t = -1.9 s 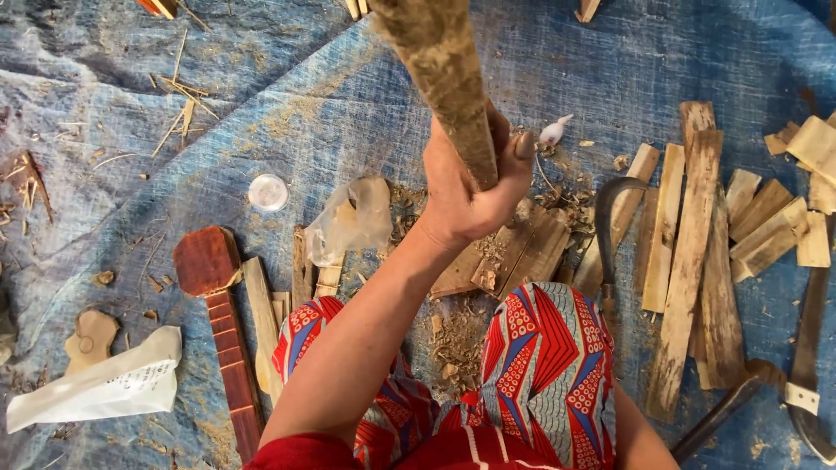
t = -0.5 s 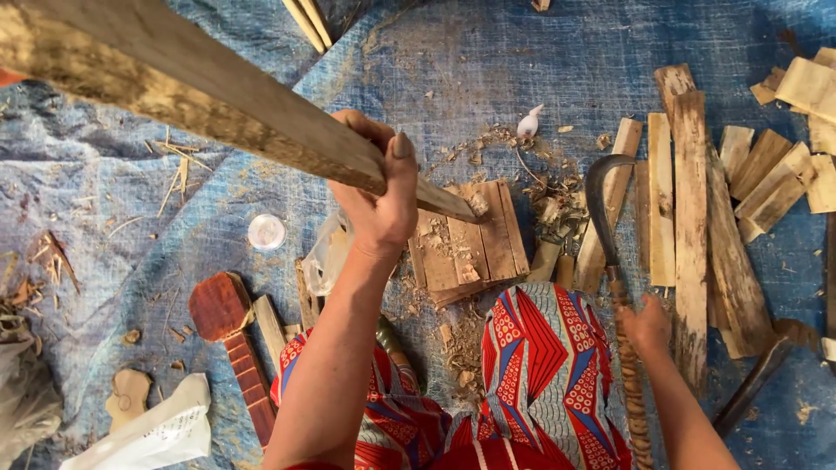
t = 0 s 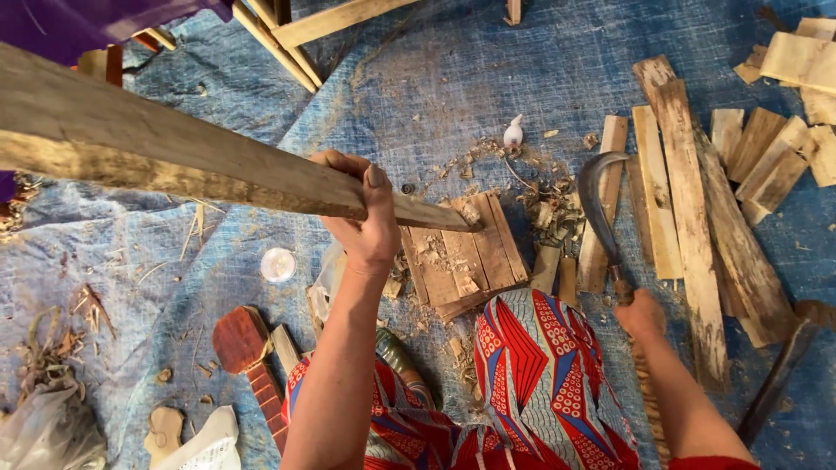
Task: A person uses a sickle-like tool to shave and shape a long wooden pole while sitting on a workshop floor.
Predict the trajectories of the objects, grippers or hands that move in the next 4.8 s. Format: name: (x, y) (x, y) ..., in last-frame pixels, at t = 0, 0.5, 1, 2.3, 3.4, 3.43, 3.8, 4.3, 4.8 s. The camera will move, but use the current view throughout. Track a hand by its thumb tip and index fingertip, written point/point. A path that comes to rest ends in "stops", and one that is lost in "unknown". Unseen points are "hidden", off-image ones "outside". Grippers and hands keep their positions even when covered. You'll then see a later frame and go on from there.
long wooden pole: (248, 170) (240, 163) (245, 155) (245, 155) (252, 159) (252, 156) (246, 153) (244, 163) (239, 156)
long-handled curved sickle: (623, 290) (576, 287) (539, 290) (535, 288) (522, 291) (522, 291) (518, 280) (518, 282) (518, 275)
left hand: (376, 171)/(347, 164) (367, 160)/(332, 154) (354, 154)/(329, 147) (351, 159)/(325, 146) (358, 164)/(326, 149) (356, 163)/(324, 147) (348, 160)/(316, 147) (346, 164)/(309, 149) (344, 161)/(306, 148)
right hand: (620, 304)/(637, 295) (582, 304)/(583, 294) (546, 301)/(555, 296) (542, 299)/(535, 298) (530, 296)/(539, 319) (531, 295)/(536, 316) (531, 292)/(538, 314) stops

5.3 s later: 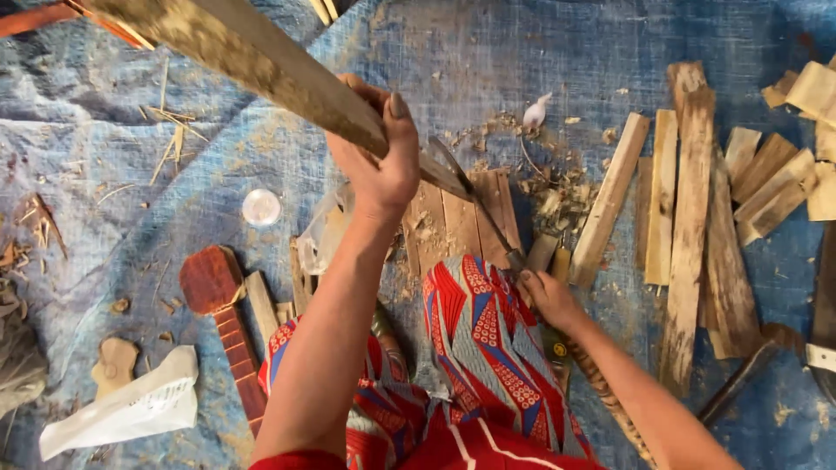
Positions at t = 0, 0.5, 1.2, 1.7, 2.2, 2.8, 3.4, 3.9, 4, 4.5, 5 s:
long wooden pole: (300, 86) (285, 76) (286, 81) (292, 78) (291, 80) (298, 81) (295, 82) (309, 90) (303, 82) (303, 87) (293, 87)
long-handled curved sickle: (519, 264) (541, 259) (516, 265) (536, 259) (514, 264) (515, 266) (515, 263) (518, 263) (517, 260) (514, 263) (514, 269)
left hand: (394, 107)/(394, 105) (383, 98)/(369, 86) (385, 100)/(373, 94) (381, 92)/(369, 87) (379, 94)/(361, 78) (386, 98)/(374, 98) (384, 96)/(373, 98) (402, 109)/(389, 104) (394, 102)/(381, 98) (388, 102)/(366, 90) (388, 109)/(367, 96)
right hand: (527, 273)/(522, 293) (552, 275)/(540, 283) (534, 267)/(509, 286) (541, 276)/(532, 267) (523, 275)/(524, 302) (525, 277)/(529, 301) (523, 277)/(526, 297) (529, 272)/(533, 302) (530, 273)/(532, 295) (522, 281)/(528, 291) (533, 274)/(519, 297)

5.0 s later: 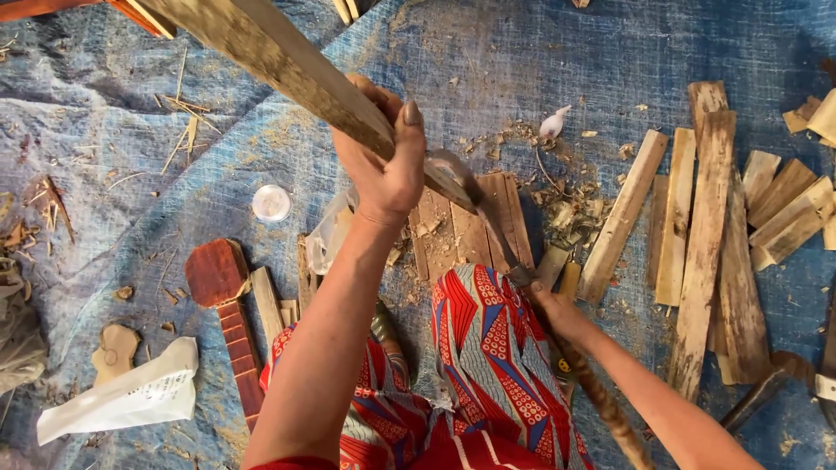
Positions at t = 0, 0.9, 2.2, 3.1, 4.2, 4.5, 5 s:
long wooden pole: (317, 86) (310, 88) (346, 94) (322, 88) (306, 95) (303, 106) (317, 122)
long-handled curved sickle: (521, 278) (522, 280) (589, 270) stops
slatted wooden box: (472, 226) (472, 226) (472, 226) (472, 226) (472, 226) (461, 211) (462, 218)
left hand: (412, 113)/(392, 99) (397, 108)/(388, 109) (428, 106)/(414, 95) (422, 99)/(397, 65) (417, 106)/(396, 85) (406, 102)/(382, 71) (426, 121)/(403, 89)
right hand: (539, 284)/(522, 305) (530, 293)/(528, 306) (558, 276)/(585, 266) (498, 237)/(522, 222) (508, 235)/(505, 232) (511, 246)/(508, 234) (509, 255)/(505, 243)

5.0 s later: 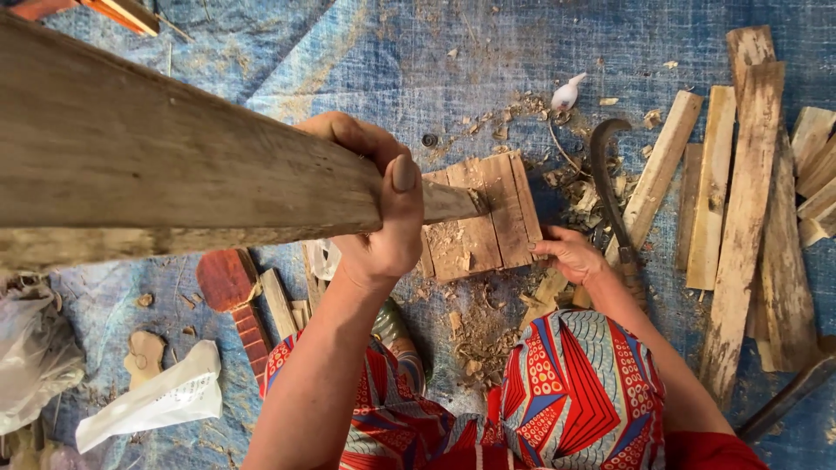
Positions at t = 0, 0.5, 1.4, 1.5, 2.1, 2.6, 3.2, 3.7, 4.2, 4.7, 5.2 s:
long wooden pole: (255, 183) (268, 192) (263, 171) (262, 178) (245, 182) (225, 157) (217, 163) (208, 148) (221, 150) (217, 145) (208, 137)
long-handled curved sickle: (628, 258) (625, 253) (583, 287) (567, 277) (541, 279) (537, 279) (535, 273) (539, 274) (537, 273) (553, 269) (542, 269)
left hand: (396, 159)/(362, 121) (385, 153)/(351, 142) (368, 128)/(333, 134) (365, 133)/(333, 140) (361, 141)/(326, 144) (367, 143)/(321, 138) (352, 140)/(317, 133) (351, 133)/(316, 122) (366, 142)/(324, 126) (350, 137)/(323, 126) (358, 137)/(318, 118)
right hand: (534, 247)/(530, 231) (579, 245)/(602, 230) (581, 285)/(593, 264) (565, 293)/(572, 265) (547, 287)/(542, 263) (540, 283)/(536, 267) (539, 277)/(537, 264) (543, 282)/(541, 264) (539, 273)/(534, 266) (566, 280)/(558, 247) (546, 268)/(542, 264)

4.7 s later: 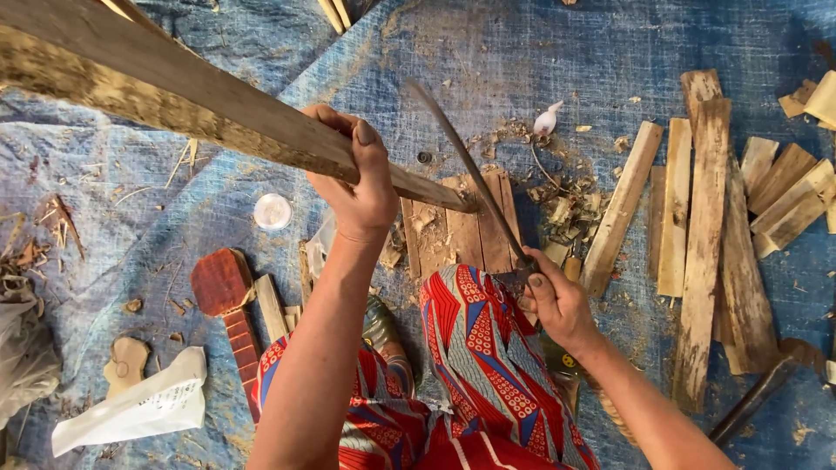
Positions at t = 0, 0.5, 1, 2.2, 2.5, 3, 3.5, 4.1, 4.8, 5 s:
long wooden pole: (255, 124) (248, 117) (253, 111) (252, 105) (255, 105) (270, 101) (278, 96) (278, 94) (259, 104) (253, 90)
long-handled curved sickle: (528, 266) (520, 275) (531, 264) (522, 268) (517, 271) (520, 268) (518, 270) (527, 264) (527, 263) (550, 239)
left hand: (360, 125)/(339, 116) (366, 126)/(336, 109) (355, 119)/(344, 109) (375, 126)/(364, 110) (377, 126)/(343, 100) (364, 116)/(331, 90) (375, 118)/(348, 97) (378, 117)/(366, 113) (375, 116)/(344, 94) (363, 105)/(347, 90)
right hand: (538, 274)/(532, 247) (523, 272)/(519, 271) (536, 280)/(528, 249) (520, 269)/(519, 263) (525, 265)/(514, 269) (519, 270)/(517, 270) (519, 270)/(516, 282) (523, 271)/(534, 290) (528, 273)/(523, 267) (553, 250)/(548, 247)

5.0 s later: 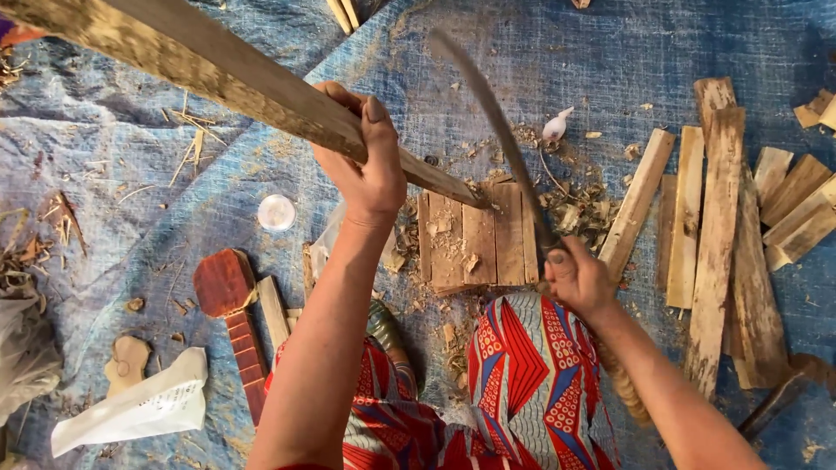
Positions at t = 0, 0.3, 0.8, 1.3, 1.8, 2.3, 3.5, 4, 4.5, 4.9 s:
long wooden pole: (268, 94) (269, 113) (274, 108) (285, 103) (269, 100) (271, 92) (283, 105) (272, 114) (296, 100) (294, 99)
long-handled curved sickle: (553, 247) (535, 272) (524, 274) (531, 269) (526, 272) (531, 258) (529, 267) (520, 277) (531, 265) (522, 276)
left hand: (375, 110)/(359, 95) (387, 119)/(359, 101) (390, 113)/(361, 100) (375, 106)/(359, 92) (383, 116)/(369, 101) (383, 105)/(365, 84) (394, 120)/(370, 103) (402, 133)/(383, 116) (392, 116)/(376, 94) (402, 120)/(387, 103)
right hand: (556, 258)/(550, 256) (516, 278)/(530, 284) (530, 264)/(521, 288) (528, 269)/(539, 274) (529, 266)/(525, 291) (530, 260)/(533, 269) (519, 271)/(531, 280) (525, 263)/(516, 294) (535, 267)/(530, 262) (525, 265)/(518, 290)

